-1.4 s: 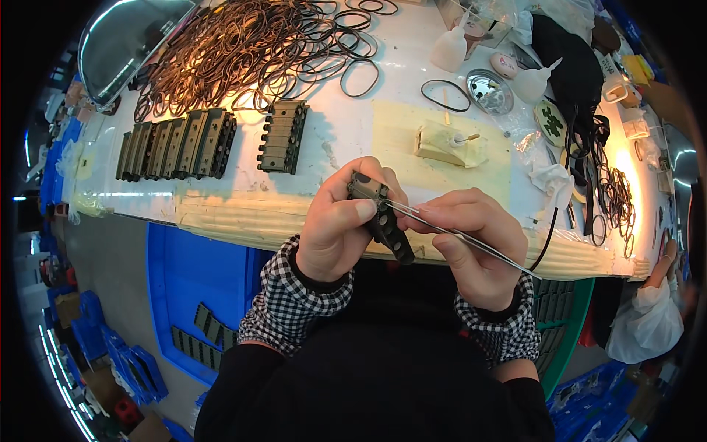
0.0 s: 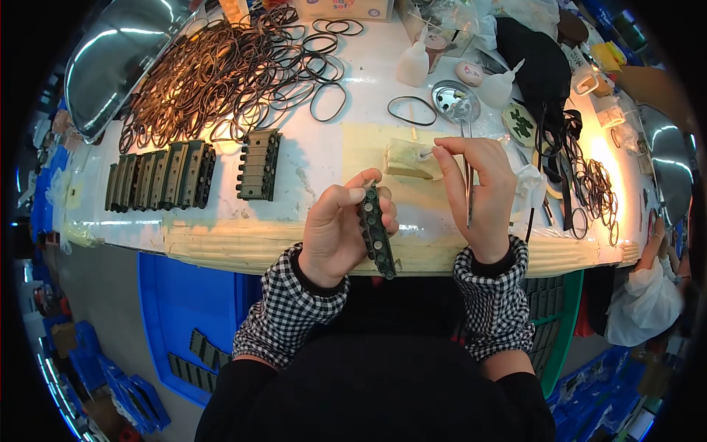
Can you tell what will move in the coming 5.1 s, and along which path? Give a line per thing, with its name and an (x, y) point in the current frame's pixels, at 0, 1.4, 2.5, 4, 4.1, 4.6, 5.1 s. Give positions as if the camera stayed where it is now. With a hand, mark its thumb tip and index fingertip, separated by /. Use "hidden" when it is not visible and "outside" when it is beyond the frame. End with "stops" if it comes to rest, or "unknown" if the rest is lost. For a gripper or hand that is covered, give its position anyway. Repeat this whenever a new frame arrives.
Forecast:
dark green toy tank chassis: (376, 230) (378, 240) (355, 213) (366, 220) (365, 219) (337, 209) (304, 215)
metal tweezers: (468, 175) (446, 194) (473, 176) (452, 215) (475, 201) (451, 173) (460, 217)
thin glue applicator pin: (429, 152) (398, 188) (436, 153) (401, 213) (408, 196) (425, 148) (414, 140)
left hand: (355, 189)/(377, 176) (360, 198)/(384, 185) (371, 225)/(354, 183) (382, 228)/(366, 194) (383, 227)/(367, 193) (357, 220)/(325, 181) (331, 219)/(288, 185)
right hand: (442, 154)/(447, 146) (430, 168)/(415, 172) (450, 149)/(458, 146) (423, 202)/(424, 197) (449, 180)/(449, 180) (433, 155)/(437, 141) (432, 195)/(438, 176)

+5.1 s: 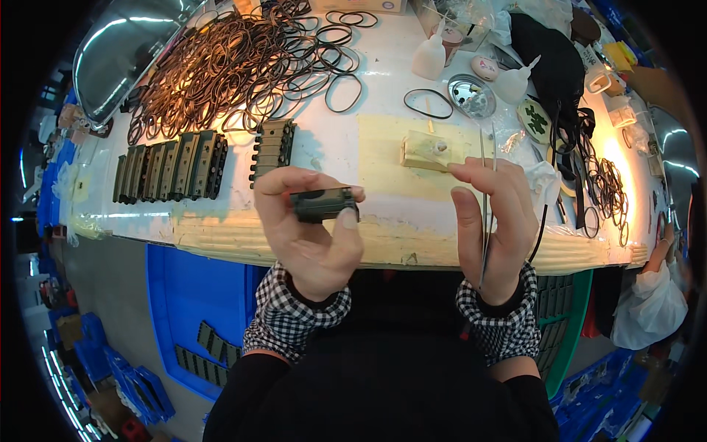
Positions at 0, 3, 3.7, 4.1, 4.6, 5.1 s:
dark green toy tank chassis: (324, 204) hidden (311, 221) (317, 214) (321, 214) (322, 210)
metal tweezers: (487, 208) (355, 220) stops
translucent white glue squeeze bottle: (430, 56) (430, 56) (427, 51) (522, 96) (529, 175) (523, 152)
right hand: (454, 188)/(460, 168) (418, 279)/(400, 279) (422, 57)/(435, 38) (518, 91)/(514, 66) (520, 187)/(514, 166) (528, 164)/(528, 140)

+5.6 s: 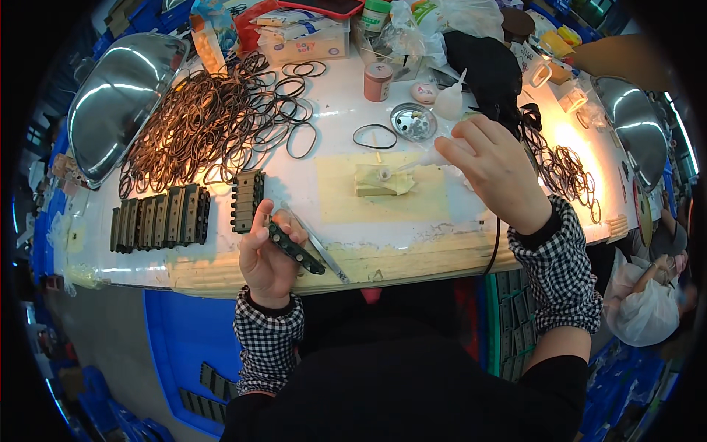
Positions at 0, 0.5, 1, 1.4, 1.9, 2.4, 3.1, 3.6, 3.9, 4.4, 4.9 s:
dark green toy tank chassis: (295, 248) (295, 248) (296, 248) (302, 246) (324, 256) (311, 257) (255, 258) (256, 269) (261, 264) (257, 271) (253, 278)
metal tweezers: (323, 249) (323, 249) (323, 249) (323, 249) (323, 249) (323, 249) (323, 249) hidden hidden hidden (193, 119)
translucent white glue squeeze bottle: (444, 154) (445, 152) (445, 152) (456, 119) (359, 96) (364, 95) (351, 95) stops
left hand: (261, 230)/(272, 202) (262, 231)/(272, 203) (262, 231)/(272, 203) (269, 228)/(278, 200) (293, 227)/(309, 202) (276, 233)/(290, 205) (216, 242)/(227, 213) (221, 258)/(231, 227) (226, 253)/(234, 222) (226, 258)/(234, 227) (218, 268)/(224, 233)
right hand: (463, 159)/(451, 145) (463, 157)/(452, 145) (464, 157)/(454, 145) (452, 131)/(453, 111) (356, 98)/(365, 81) (372, 96)/(377, 83) (354, 255)/(331, 244) (264, 200)/(258, 190) (219, 118)/(213, 115) (205, 118)/(207, 114) (211, 112)/(207, 105)

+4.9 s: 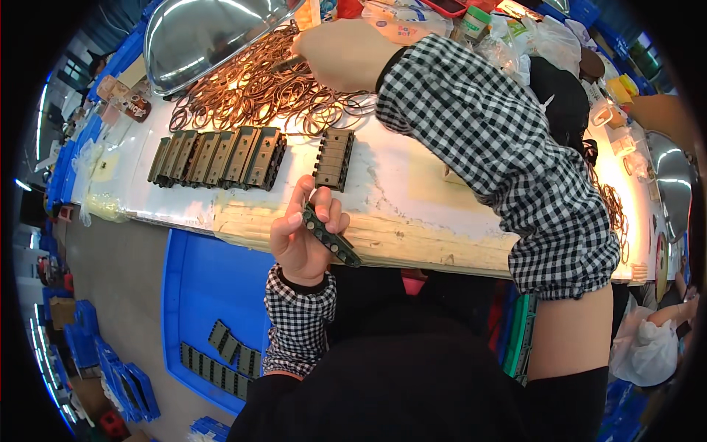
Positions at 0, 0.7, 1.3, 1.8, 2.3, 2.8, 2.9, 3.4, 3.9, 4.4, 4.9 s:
dark green toy tank chassis: (330, 236) (367, 266) (403, 273) (393, 270) (396, 270) (426, 263) (420, 258) (383, 216) (415, 221) (414, 221) (410, 215)
metal tweezers: (287, 64) (517, 211) (511, 217) (515, 207) (518, 208) (496, 215) (510, 204) (503, 203) (468, 207) (470, 211) (461, 202)
black rubber track loop: hidden (433, 214) (449, 240) (463, 233) (463, 221) (457, 210) (464, 199) (448, 188) (415, 188) (420, 191) (426, 182)
left hand: (294, 217)/(308, 183) (320, 257)/(390, 193) (365, 255)/(432, 206) (350, 250)/(423, 204) (361, 251)/(429, 206) (427, 273)/(451, 228) (416, 250)/(436, 212) (359, 197)/(376, 174) (413, 218)/(407, 187) (425, 234)/(394, 181) (423, 228)/(389, 175)
right hand: (314, 62)/(308, 54) (477, 211)/(462, 209) (481, 216)/(472, 190) (477, 203)/(471, 206) (482, 200)/(477, 205) (461, 208)/(453, 213) (472, 192)/(460, 196) (463, 196)/(453, 191) (427, 206)/(425, 202) (432, 206)/(432, 205) (429, 202)/(431, 206)

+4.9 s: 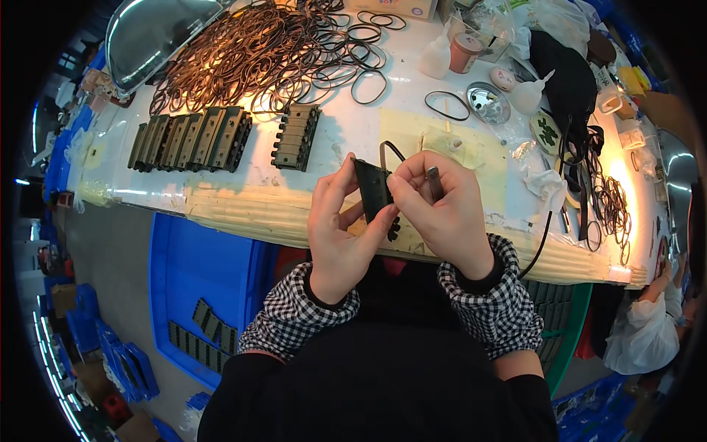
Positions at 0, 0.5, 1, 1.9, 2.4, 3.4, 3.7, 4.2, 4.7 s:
dark green toy tank chassis: (377, 197) (370, 191) (378, 206) (373, 194) (364, 187) (365, 185) (374, 200) (385, 233) (381, 215)
metal tweezers: (435, 185) (423, 172) (460, 185) (438, 197) (418, 193) (379, 215) (434, 179) (449, 185) (451, 189)
black rubber track loop: (392, 160) (388, 153) (396, 181) (394, 162) (393, 158) (398, 164) (391, 190) (413, 204) (396, 176)
left hand: (392, 211)/(353, 152) (386, 204)/(347, 147) (377, 207)/(369, 158) (384, 204)/(352, 149) (384, 205)/(339, 149) (384, 205)/(345, 147) (378, 210)/(357, 152) (383, 239)/(388, 176) (381, 220)/(371, 163)
right hand: (394, 183)/(397, 187) (390, 182)/(396, 187) (408, 163)/(410, 153) (398, 183)/(410, 174) (392, 192)/(395, 186) (382, 204)/(396, 195) (410, 168)/(412, 147) (411, 172)/(407, 174) (408, 174)/(414, 169)

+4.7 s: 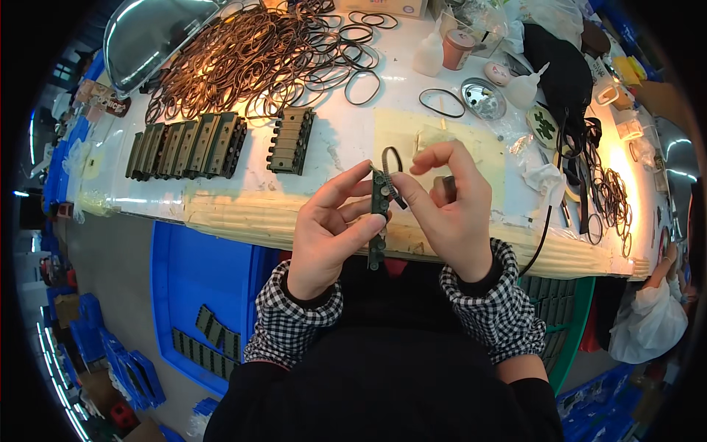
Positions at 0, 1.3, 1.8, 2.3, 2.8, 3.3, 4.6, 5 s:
dark green toy tank chassis: (379, 217) (358, 196) (350, 192) (369, 217) (367, 223) (367, 231) (361, 211) (360, 215)
metal tweezers: (449, 188) (400, 152) (388, 175) (427, 177) (421, 201) (410, 229) (377, 265) (379, 274)
black rubber track loop: (393, 177) (371, 158) (368, 154) (391, 194) (396, 203) (391, 221) (385, 182) (388, 184)
left hand: (379, 221)/(367, 164) (381, 208)/(333, 161) (372, 206)/(330, 158) (349, 211)/(372, 183) (363, 204)/(379, 195) (377, 215)/(380, 201) (354, 187)/(360, 181) (359, 192)/(365, 184)
right hand: (405, 174)/(410, 168) (381, 179)/(391, 180) (373, 188)/(389, 187) (391, 176)/(381, 162) (391, 183)/(393, 177) (384, 197)/(385, 191) (368, 239)/(372, 227) (378, 250)/(378, 236)

